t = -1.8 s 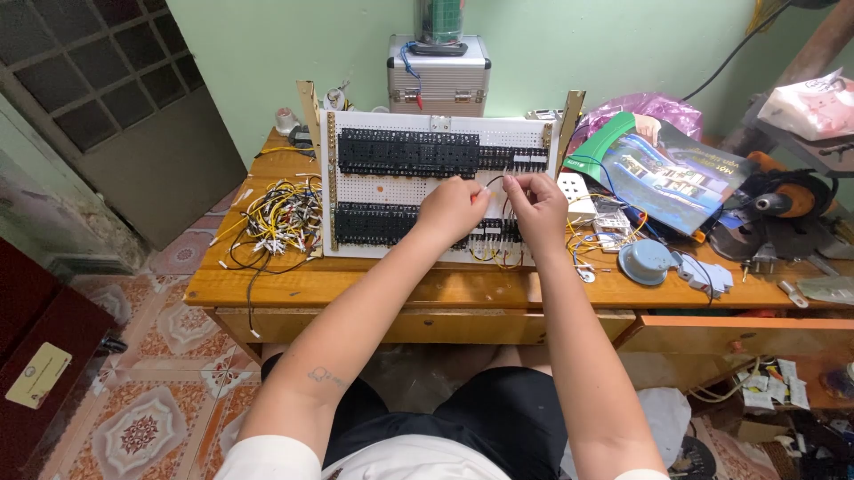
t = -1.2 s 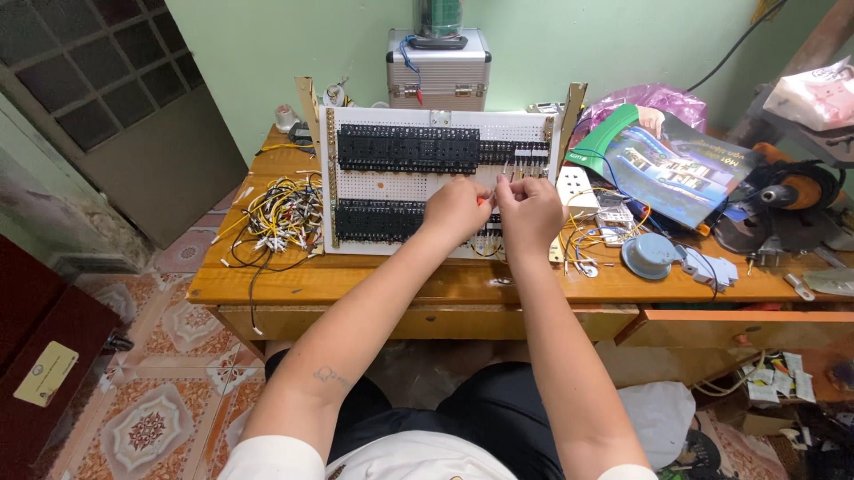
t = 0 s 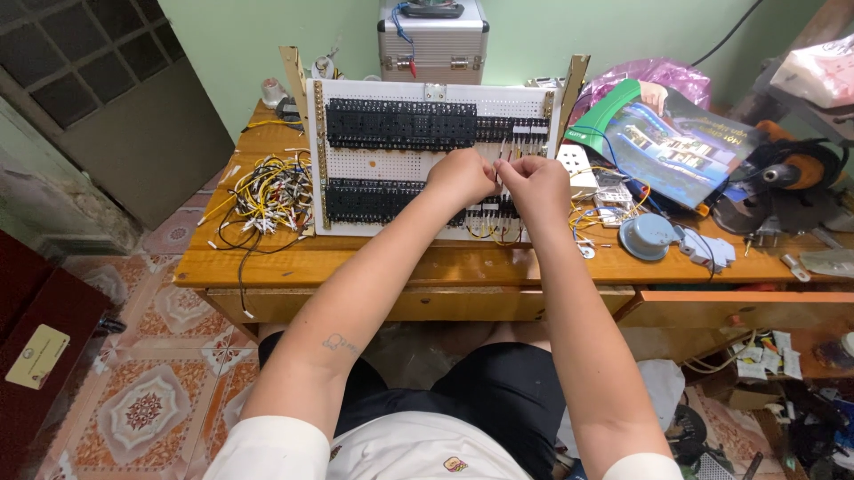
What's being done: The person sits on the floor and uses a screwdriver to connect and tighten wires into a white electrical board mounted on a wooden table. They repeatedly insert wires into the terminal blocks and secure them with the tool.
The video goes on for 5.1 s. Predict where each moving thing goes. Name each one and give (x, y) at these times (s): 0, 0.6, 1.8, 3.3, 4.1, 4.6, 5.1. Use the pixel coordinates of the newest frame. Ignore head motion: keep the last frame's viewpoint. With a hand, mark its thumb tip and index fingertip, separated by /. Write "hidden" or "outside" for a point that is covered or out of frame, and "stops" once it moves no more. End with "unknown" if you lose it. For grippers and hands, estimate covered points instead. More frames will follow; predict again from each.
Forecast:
right hand: (498, 167)/(501, 177) (498, 171)/(501, 177) (520, 192)/(519, 179) (493, 213)/(503, 197) stops

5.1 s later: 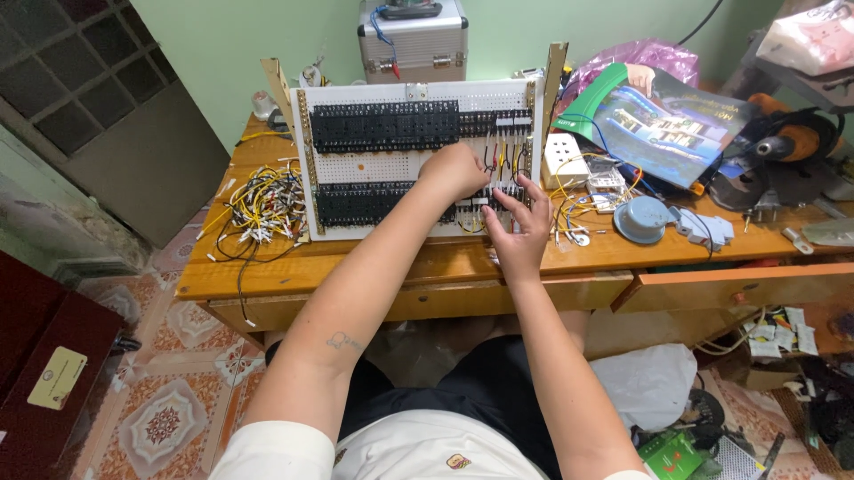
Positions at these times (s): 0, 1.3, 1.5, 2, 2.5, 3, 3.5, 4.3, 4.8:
left hand: (484, 174)/(479, 181) (492, 176)/(482, 152) (492, 177)/(482, 153) (518, 206)/(530, 189) (510, 203)/(514, 189) (503, 210)/(514, 193) (504, 216)/(514, 195) (508, 212)/(531, 207) (507, 204)/(518, 193)
right hand: (486, 207)/(494, 193) (488, 207)/(498, 194) (488, 209)/(498, 194) (497, 211)/(501, 201) (507, 194)/(507, 177) (499, 176)/(499, 168) (484, 182)/(489, 174) (495, 166)/(491, 163) (493, 168)/(492, 163)

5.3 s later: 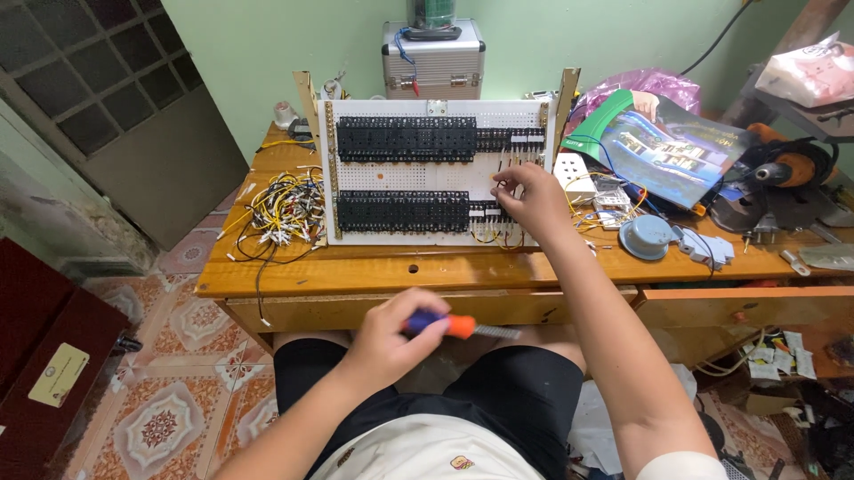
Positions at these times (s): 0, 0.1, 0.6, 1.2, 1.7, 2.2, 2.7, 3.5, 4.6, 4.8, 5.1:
orange and blue screwdriver: (460, 327) (420, 353) (358, 378) (360, 377) (360, 377) (358, 372) (335, 375) (337, 376) (346, 357) (366, 364) (379, 377)
left hand: (445, 326)/(444, 311) (399, 342)/(402, 336) (331, 379)/(336, 376) (332, 379)/(336, 376) (334, 379)/(337, 375) (330, 377)/(335, 372) (320, 393)/(318, 388) (320, 390)/(320, 386) (365, 367)/(369, 339) (394, 388)/(394, 354) (397, 389)/(402, 385)
right hand: (498, 190)/(495, 179) (492, 193)/(491, 181) (494, 191)/(490, 188) (494, 187)/(500, 180) (492, 195)/(498, 190) (433, 221)/(433, 218) (307, 229)/(257, 204) (306, 204)/(295, 205) (419, 381)/(413, 367) (418, 379)/(417, 364) (426, 373)/(420, 363)

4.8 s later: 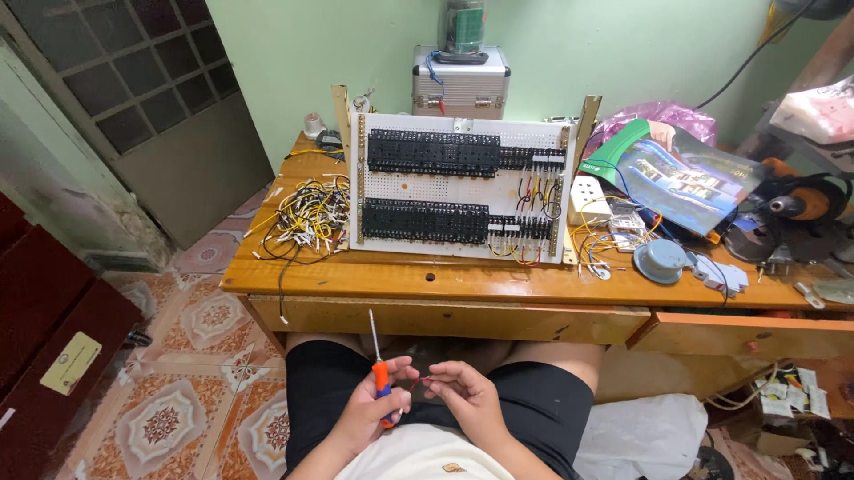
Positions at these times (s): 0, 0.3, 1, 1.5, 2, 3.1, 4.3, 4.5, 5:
orange and blue screwdriver: (380, 369) (392, 382) (396, 397) (392, 390) (394, 392) (385, 387) (408, 370) (387, 362) (404, 383)
short red wire: (423, 380) (423, 379) (427, 397) (426, 392) (429, 392) (428, 392) (432, 397) (424, 397) (423, 401)
left hand: (407, 395)/(408, 362) (410, 396)/(415, 393) (408, 410)/(413, 409) (405, 403)/(411, 402) (408, 404)/(412, 400) (403, 403)/(404, 398) (425, 382)/(423, 377) (408, 377)/(403, 367) (419, 390)/(419, 390)
right hand: (433, 386)/(432, 372) (441, 381)/(435, 370) (437, 395)/(434, 389) (437, 396)/(435, 380) (446, 389)/(442, 374) (445, 382)/(446, 378) (440, 408)/(430, 414) (438, 415)/(431, 425) (425, 412)/(418, 407)

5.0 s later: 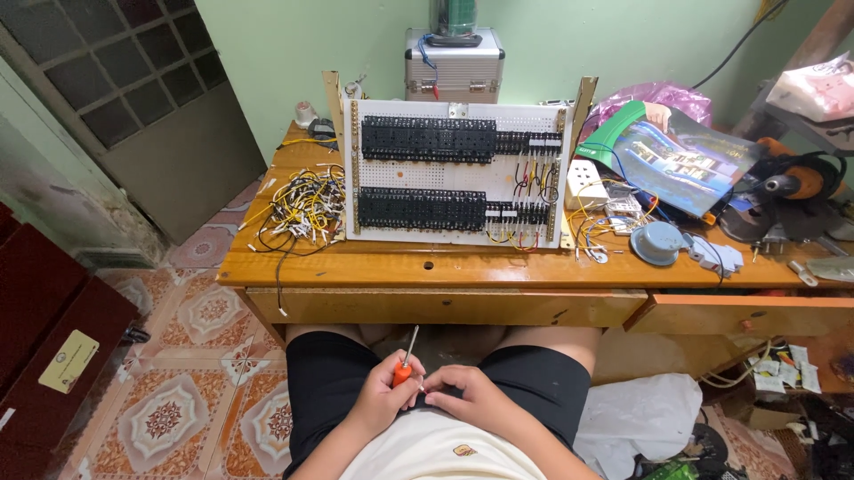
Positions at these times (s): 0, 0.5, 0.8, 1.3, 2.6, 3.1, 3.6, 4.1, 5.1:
orange and blue screwdriver: (403, 371) (401, 370) (400, 369) (399, 367) (396, 367) (387, 357) (390, 351) (403, 356) (460, 143)
short red wire: (423, 388) (424, 390) (424, 392) (425, 390) (449, 364) (449, 353) (454, 345) (463, 332) (512, 182)
left hand: (419, 377)/(419, 377) (418, 381)/(417, 376) (420, 383)/(416, 378) (419, 382)/(415, 376) (406, 381)/(406, 362) (392, 367)/(400, 350) (395, 371)/(399, 343) (393, 371)/(397, 358) (465, 148)/(469, 118)
right hand: (425, 398)/(418, 394) (426, 396)/(428, 401) (426, 398)/(430, 404) (426, 396)/(431, 400) (448, 368)/(452, 374) (449, 357)/(453, 363) (454, 351)/(460, 353) (462, 340)/(465, 342) (505, 184)/(509, 184)

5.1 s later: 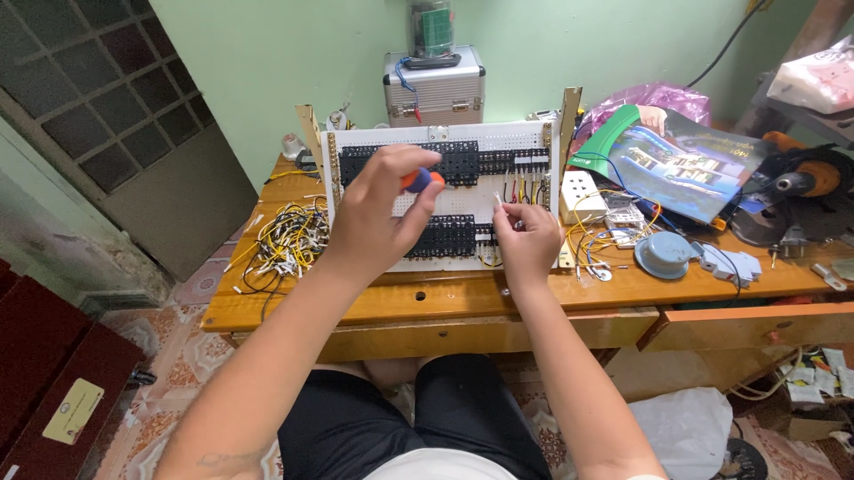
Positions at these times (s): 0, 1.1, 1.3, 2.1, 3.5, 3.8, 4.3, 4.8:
orange and blue screwdriver: (430, 180) (511, 158) hidden hidden hidden hidden hidden hidden
left hand: (436, 184)/(435, 153) (515, 160)/(524, 138) (527, 174)/(548, 165) (536, 163)/(549, 116) (525, 149)/(531, 101) (516, 159)/(533, 87) (517, 141)/(511, 110) (536, 153)/(535, 88)
right hand: (494, 209)/(498, 209) (503, 189)/(506, 188) (507, 194)/(508, 202) (516, 191)/(522, 199) (508, 190)/(512, 200) (504, 188)/(510, 194) (499, 187)/(505, 192) (508, 178)/(525, 158)

